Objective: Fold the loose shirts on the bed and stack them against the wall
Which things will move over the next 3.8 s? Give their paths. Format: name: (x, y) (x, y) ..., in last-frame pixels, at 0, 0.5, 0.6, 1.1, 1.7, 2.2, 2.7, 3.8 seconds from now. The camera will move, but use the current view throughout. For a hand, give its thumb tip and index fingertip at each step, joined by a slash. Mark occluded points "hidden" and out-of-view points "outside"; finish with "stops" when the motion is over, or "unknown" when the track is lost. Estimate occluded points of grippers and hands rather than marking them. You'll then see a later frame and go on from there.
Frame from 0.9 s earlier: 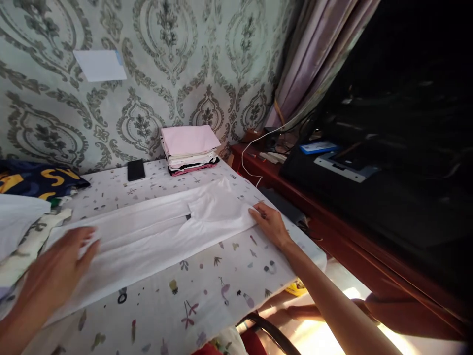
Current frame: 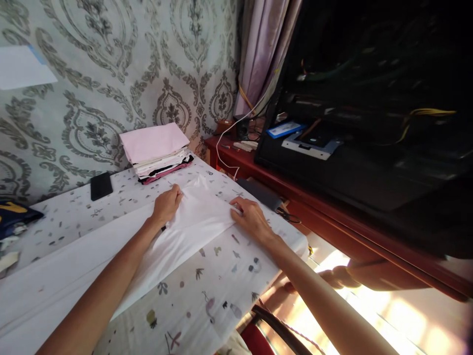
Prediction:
large white shirt with dark print: (129, 254) (128, 256) (128, 257) (133, 248) (129, 263) (132, 253) (132, 252) (142, 245)
left hand: (180, 195)/(180, 195) (179, 199)/(179, 198) (178, 200)/(178, 198) (192, 185)/(195, 182) (181, 188)/(185, 179) (11, 339)/(30, 321) outside outside
right hand: (233, 210)/(229, 207) (238, 211)/(230, 206) (238, 211)/(230, 207) (238, 210)/(232, 208) (236, 209)/(232, 207) (156, 258)/(153, 257) (77, 311)/(66, 311) outside/(2, 300)

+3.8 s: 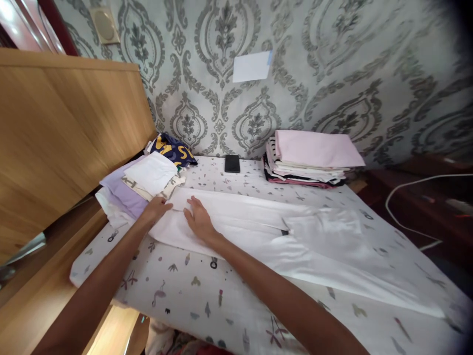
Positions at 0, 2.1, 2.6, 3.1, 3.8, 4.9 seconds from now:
large white shirt with dark print: (266, 232) (289, 237) (288, 240) (292, 242) (293, 240) (296, 242)
left hand: (173, 203)/(167, 207) (264, 219)/(257, 208) (273, 222)/(264, 209) (275, 223)/(265, 209) (285, 232)/(282, 218) (306, 277)/(299, 275)
right hand: (184, 208)/(185, 199) (259, 202)/(261, 199) (265, 204)/(266, 200) unknown

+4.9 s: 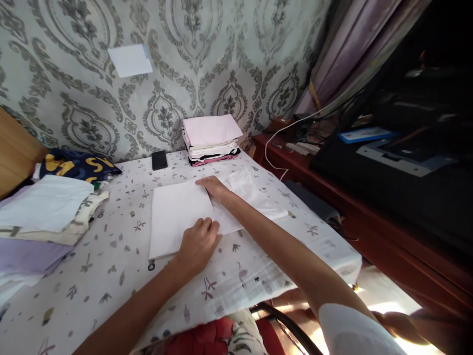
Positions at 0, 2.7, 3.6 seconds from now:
large white shirt with dark print: (211, 209) (245, 201) (245, 201)
left hand: (218, 233)/(215, 233) (252, 196)/(242, 182) (254, 196)/(256, 194)
right hand: (197, 183)/(194, 185) (265, 166)/(261, 169) (247, 165)/(240, 160)

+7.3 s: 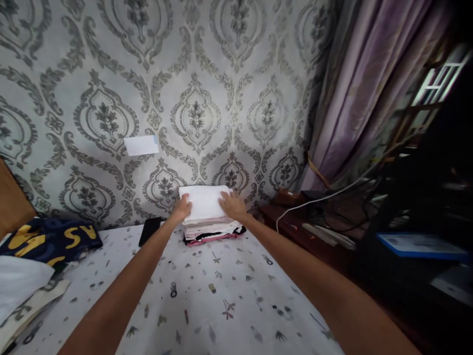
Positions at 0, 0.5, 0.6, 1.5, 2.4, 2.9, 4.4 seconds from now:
small white shirt with orange cartoon: (18, 281) (18, 281) (18, 281) (18, 281) outside outside outside
left hand: (192, 201)/(190, 193) (199, 206)/(194, 194) (198, 204)/(192, 191) (186, 197)/(188, 192) outside outside outside
right hand: (222, 199)/(223, 192) (208, 200)/(209, 194) (209, 200)/(212, 195) (215, 194)/(217, 184) (158, 276)/(156, 274) outside outside

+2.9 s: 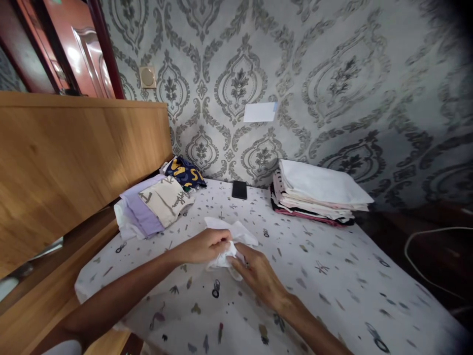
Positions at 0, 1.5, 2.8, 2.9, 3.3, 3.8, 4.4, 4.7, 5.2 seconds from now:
small white shirt with orange cartoon: (229, 245) (228, 284) (227, 267) (228, 266) (228, 270) (232, 271) (229, 263) (226, 259) (225, 258)
left hand: (232, 245)/(226, 252) (205, 225)/(202, 227) (208, 226)/(214, 228) (210, 230)/(216, 229) (209, 230)/(215, 227) (207, 231)/(214, 229) (195, 206)/(198, 208) (199, 205)/(205, 205) (262, 217)/(266, 219)
right hand: (229, 255)/(230, 263) (284, 287)/(280, 276) (246, 244)/(243, 236) (246, 239)/(245, 238) (245, 218)/(245, 218) (250, 207)/(244, 206) (247, 199)/(246, 201) (257, 196)/(259, 193) (277, 237)/(277, 242)

